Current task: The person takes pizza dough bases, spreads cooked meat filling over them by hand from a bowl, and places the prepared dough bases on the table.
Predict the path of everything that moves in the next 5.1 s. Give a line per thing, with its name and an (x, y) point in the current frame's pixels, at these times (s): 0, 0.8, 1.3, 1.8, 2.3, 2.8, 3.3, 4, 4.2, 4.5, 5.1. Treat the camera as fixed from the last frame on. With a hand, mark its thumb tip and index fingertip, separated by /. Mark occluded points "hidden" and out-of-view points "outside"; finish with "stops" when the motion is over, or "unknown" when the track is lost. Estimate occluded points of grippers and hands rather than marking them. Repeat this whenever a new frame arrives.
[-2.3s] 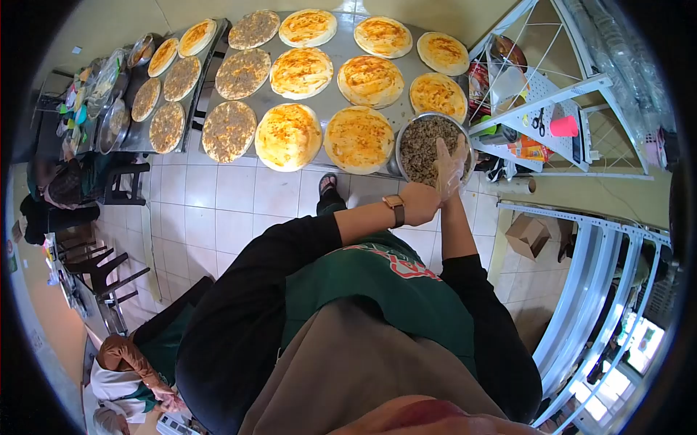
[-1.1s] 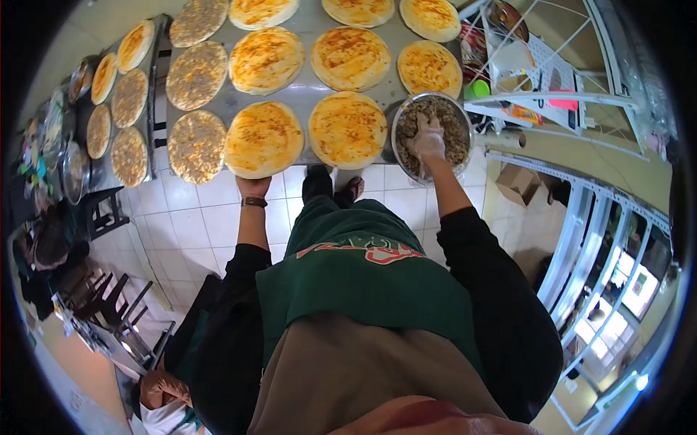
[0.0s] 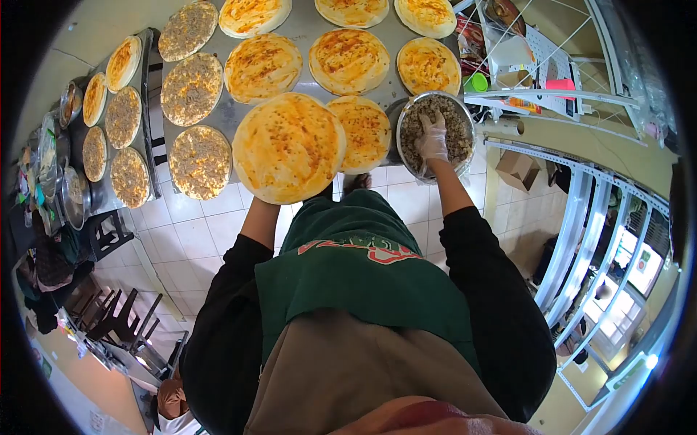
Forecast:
round sauced pizza base: hidden hidden hidden (412, 181) (423, 177) (429, 158) (438, 160) (431, 165) (436, 167) (432, 162) (434, 158)
right hand: (415, 139)/(421, 115) (433, 143)/(423, 127) (436, 146)/(426, 129) (431, 158)/(420, 134) (436, 155)/(431, 130) (460, 148)/(445, 131) (456, 147)/(450, 126) (449, 178)/(444, 145) (450, 141)/(452, 118) (456, 156)/(458, 134) (474, 140)/(453, 130)

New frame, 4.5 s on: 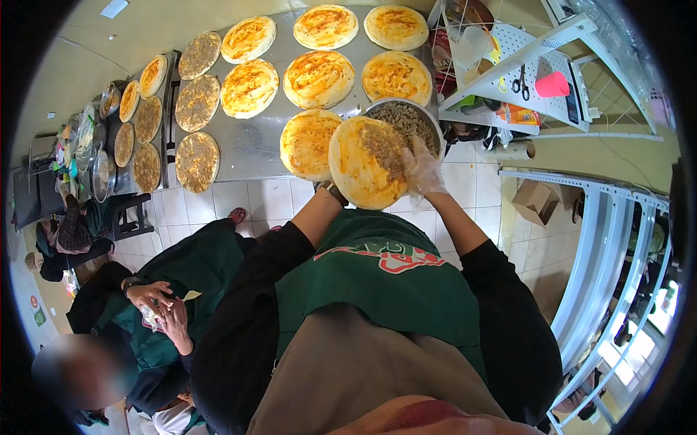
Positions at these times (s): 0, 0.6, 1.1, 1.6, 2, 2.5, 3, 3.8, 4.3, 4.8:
round sauced pizza base: (369, 162) (370, 157) (367, 156) (363, 155) (360, 155) (361, 158) (364, 159) (366, 149) (337, 156) (347, 156)
right hand: (397, 156)/(407, 135) (423, 139)/(407, 134) (387, 147)/(386, 128) (397, 151)/(386, 138) (381, 143)/(381, 126) (379, 164)/(381, 132) (389, 138)/(404, 118) (431, 115)/(396, 112) (387, 153)/(384, 137) (396, 144)/(391, 134)

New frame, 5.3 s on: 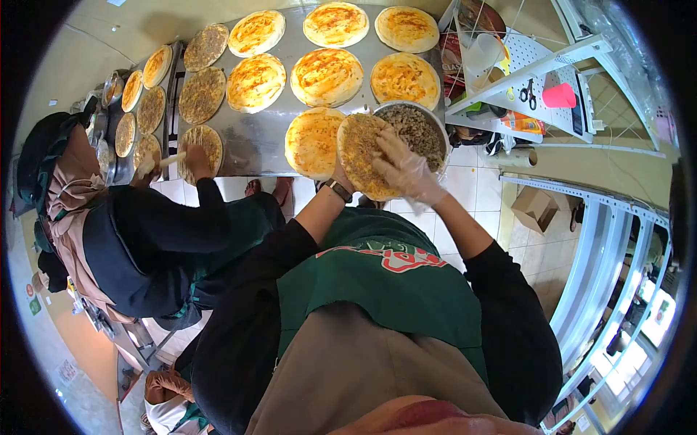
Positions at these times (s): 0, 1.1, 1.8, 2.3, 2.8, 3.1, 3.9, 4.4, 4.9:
right hand: (381, 165)/(383, 139) (392, 163)/(405, 138) (392, 162)/(394, 147) (401, 139)/(393, 131) (402, 133)/(402, 128) (398, 131)/(397, 122) (389, 160)/(408, 131) (342, 142)/(346, 114) (408, 146)/(412, 131)

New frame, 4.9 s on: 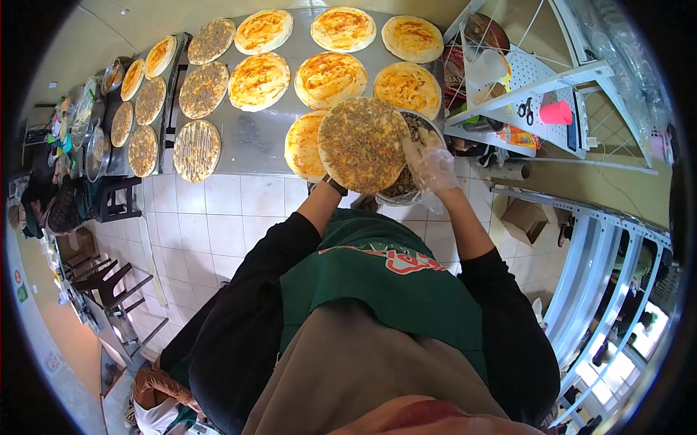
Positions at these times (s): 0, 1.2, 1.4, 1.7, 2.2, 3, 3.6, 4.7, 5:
round sauced pizza base: (259, 82) (259, 82) (259, 82) (259, 82) (259, 82) (261, 78) (253, 79) (343, 150) (378, 160)
right hand: (410, 154)/(414, 140) (399, 166)/(401, 158) (398, 164)/(399, 157) (397, 163)/(398, 156) (390, 155)/(403, 141) (387, 142)/(404, 139) (385, 156)/(398, 136) (400, 151)/(396, 144) (396, 148)/(393, 131)

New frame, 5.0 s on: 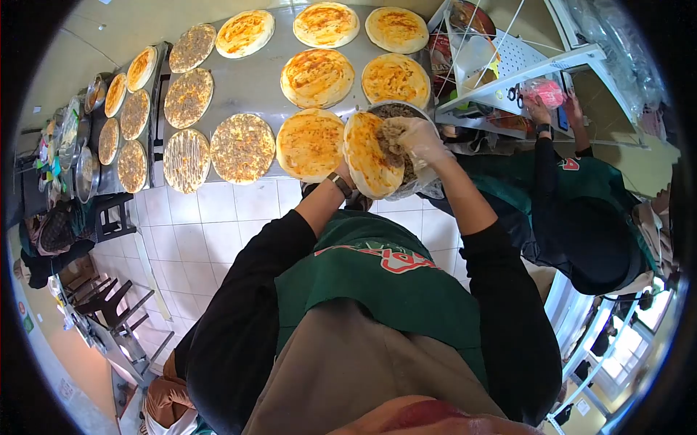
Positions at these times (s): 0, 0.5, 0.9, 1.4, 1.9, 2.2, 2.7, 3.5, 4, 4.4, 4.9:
round sauced pizza base: (372, 154) (370, 160) (370, 160) (366, 154) (374, 153) (357, 162) (344, 150) (367, 159) (370, 156) (375, 151) (358, 164)
left hand: (358, 128)/(382, 125) (352, 137)/(375, 133) (349, 135)/(372, 132) (348, 137)/(370, 133) (350, 134)/(375, 130) (333, 139)/(357, 133) (321, 133)/(344, 124) (341, 130)/(363, 122) (343, 128)/(365, 120) (357, 135)/(379, 134) (342, 136)/(363, 130)
right hand: (391, 141)/(386, 124) (401, 157)/(401, 140) (396, 149)/(403, 131) (391, 160)/(394, 138) (429, 129)/(414, 129) (394, 134)/(400, 125) (396, 145)/(389, 136) (397, 162)/(393, 142) (396, 139)/(400, 124) (429, 140)/(399, 140) (392, 127)/(399, 126)

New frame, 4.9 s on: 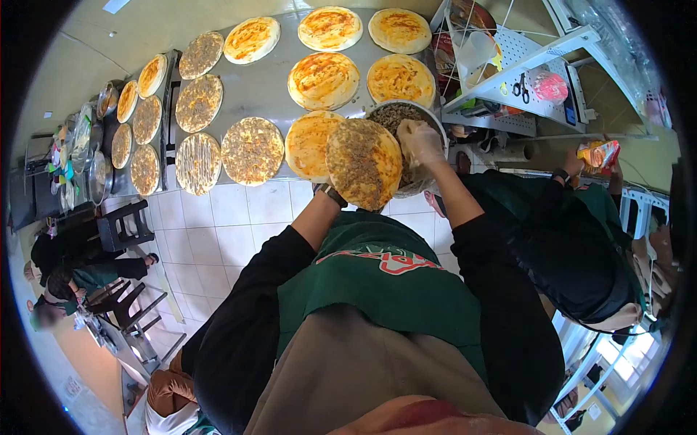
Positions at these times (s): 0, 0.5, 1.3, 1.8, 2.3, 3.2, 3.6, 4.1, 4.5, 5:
round sauced pizza base: (364, 163) (345, 151) (365, 152) (367, 154) hidden hidden hidden hidden hidden hidden
left hand: (347, 135)/(368, 129) (334, 132)/(353, 125) (353, 131)/(370, 123) (354, 134)/(371, 127) unknown
right hand: (397, 126)/(405, 125) (398, 146)/(394, 139) (388, 156)/(396, 130) (381, 151)/(388, 120) (393, 135)/(404, 118) (399, 157)/(399, 149) (407, 143)/(398, 133) (400, 151)/(403, 129) (399, 161)/(410, 138) (386, 153)/(392, 125)

